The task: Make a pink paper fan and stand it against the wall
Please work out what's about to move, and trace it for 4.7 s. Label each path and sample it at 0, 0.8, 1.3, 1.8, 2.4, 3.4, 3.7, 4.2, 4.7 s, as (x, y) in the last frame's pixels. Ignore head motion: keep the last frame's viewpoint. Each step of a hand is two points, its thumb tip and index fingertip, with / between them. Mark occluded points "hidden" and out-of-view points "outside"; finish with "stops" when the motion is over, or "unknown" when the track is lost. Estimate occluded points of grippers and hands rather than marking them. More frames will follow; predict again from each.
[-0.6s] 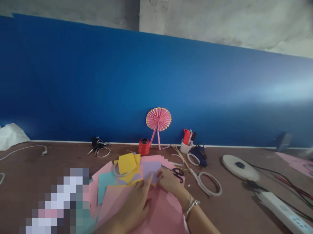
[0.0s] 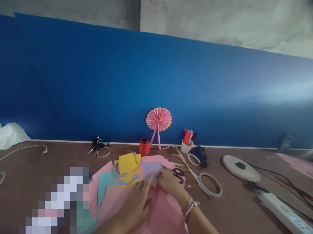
left hand: (144, 203)/(152, 174) (145, 202)/(152, 175) (144, 202)/(152, 174) (145, 202)/(152, 176) (143, 202)/(152, 175) (141, 184)/(143, 166) (140, 182)/(142, 168) (140, 182)/(142, 167) (139, 182)/(140, 166)
right hand: (162, 183)/(157, 179) (162, 184)/(157, 179) (161, 184)/(157, 179) (160, 185)/(157, 180) (162, 184)/(157, 180) (157, 184)/(159, 185) (160, 182)/(158, 180) (160, 178)/(158, 181) (158, 175)/(157, 179)

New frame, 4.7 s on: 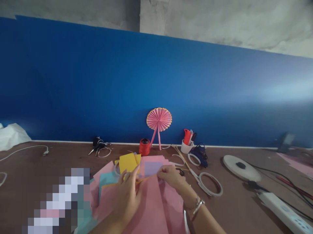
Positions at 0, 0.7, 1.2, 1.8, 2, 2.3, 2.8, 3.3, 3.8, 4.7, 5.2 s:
left hand: (140, 181)/(140, 166) (144, 188)/(147, 174) (144, 188)/(148, 177) (143, 186)/(147, 176) (143, 187)/(147, 175) (140, 183)/(138, 167) (144, 187)/(147, 190) (146, 185)/(148, 185) (145, 182)/(146, 182) (141, 180)/(143, 182) (142, 180)/(143, 182)
right hand: (159, 175)/(158, 179) (165, 167)/(162, 166) (150, 176)/(149, 176) (151, 176)/(149, 179) (151, 176)/(149, 179) (154, 176)/(152, 178) (163, 165)/(161, 164) (160, 173)/(158, 162) (156, 186)/(147, 171) (153, 182)/(147, 176) (151, 179)/(147, 180)

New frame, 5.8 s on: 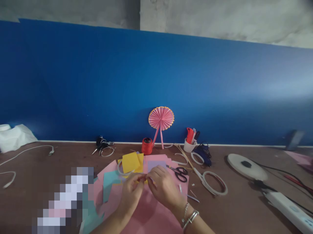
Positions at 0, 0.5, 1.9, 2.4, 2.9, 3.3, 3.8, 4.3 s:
lavender paper square: (155, 166) (155, 166) (155, 166) (155, 166) (155, 166) (160, 172) (158, 173) (156, 175)
left hand: (145, 177)/(148, 178) (144, 175)/(144, 181) outside/(170, 219) outside/(172, 221) outside/(171, 221) (167, 231)/(171, 219) (146, 175)/(146, 168) (144, 175)/(145, 172)
right hand: (150, 177)/(147, 182) (152, 177)/(147, 175) (174, 160)/(174, 168) (171, 162)/(171, 166) (165, 170)/(164, 163) (167, 169)/(166, 167) (161, 165)/(162, 170) (173, 154)/(172, 165)

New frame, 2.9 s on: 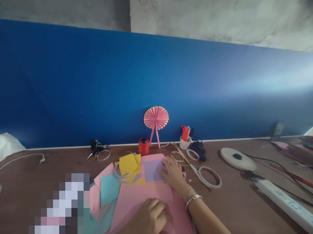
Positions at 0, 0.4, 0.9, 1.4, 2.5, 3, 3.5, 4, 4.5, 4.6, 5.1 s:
black-handled scissors: (183, 172) (183, 172) (183, 172) (183, 172) (183, 172) (183, 172) (183, 172) (173, 170) (173, 169) (173, 169) (164, 161)
lavender paper square: (154, 170) (156, 170) (152, 169) (150, 172) (150, 174) (139, 159) (140, 160) (139, 160) (136, 159) (135, 158) (134, 161)
left hand: outside/(171, 218) (167, 228)/(171, 216) (144, 175)/(144, 168) (142, 175)/(143, 172) (142, 180)/(146, 174) (147, 192)/(139, 168) (148, 195)/(141, 169) (148, 190)/(141, 168) (144, 184)/(137, 165) (142, 182)/(135, 165) (135, 172)/(129, 165)
right hand: (163, 169)/(162, 162) (164, 167)/(163, 166) (159, 164)/(160, 169) (169, 153)/(169, 163) (161, 163)/(160, 159) (164, 186)/(165, 186) (171, 167)/(171, 173) (174, 162)/(173, 168) (180, 171)/(174, 164) (180, 171)/(174, 165) (169, 164)/(162, 156)

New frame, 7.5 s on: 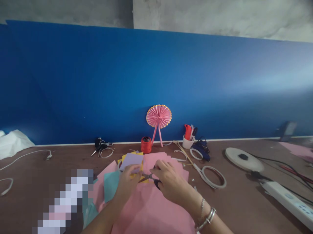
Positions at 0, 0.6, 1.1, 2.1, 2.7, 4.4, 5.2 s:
black-handled scissors: (153, 178) (153, 177) (155, 172) (162, 160) (154, 170) (159, 162) (159, 162)
right hand: (161, 180)/(151, 176) (161, 177)/(151, 175) (167, 174)/(156, 170) (165, 159)/(155, 162) (159, 165)/(151, 174) (162, 161)/(155, 166) (162, 161)/(157, 167)

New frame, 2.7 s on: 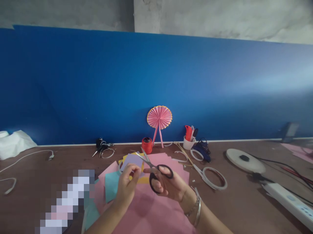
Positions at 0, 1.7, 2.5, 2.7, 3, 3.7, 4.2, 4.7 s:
black-handled scissors: (155, 171) (160, 163) (159, 163) (159, 163) (160, 162) (164, 165) (157, 168) (160, 165)
lavender paper square: (133, 161) (133, 161) (133, 161) (133, 162) (134, 162) (159, 158) (150, 170) (147, 166)
left hand: (140, 169)/(141, 174) (123, 161)/(123, 175) (134, 165)/(136, 172) (140, 175)/(140, 183) (138, 174)/(141, 165) (138, 170)/(141, 167) (144, 174)/(146, 175) unknown
right hand: (160, 166)/(152, 174) (163, 162)/(156, 167) (162, 162)/(157, 168) (162, 162)/(159, 169) (162, 161)/(157, 165) (161, 165)/(161, 158) (151, 176)/(152, 166) (154, 172)/(155, 163)

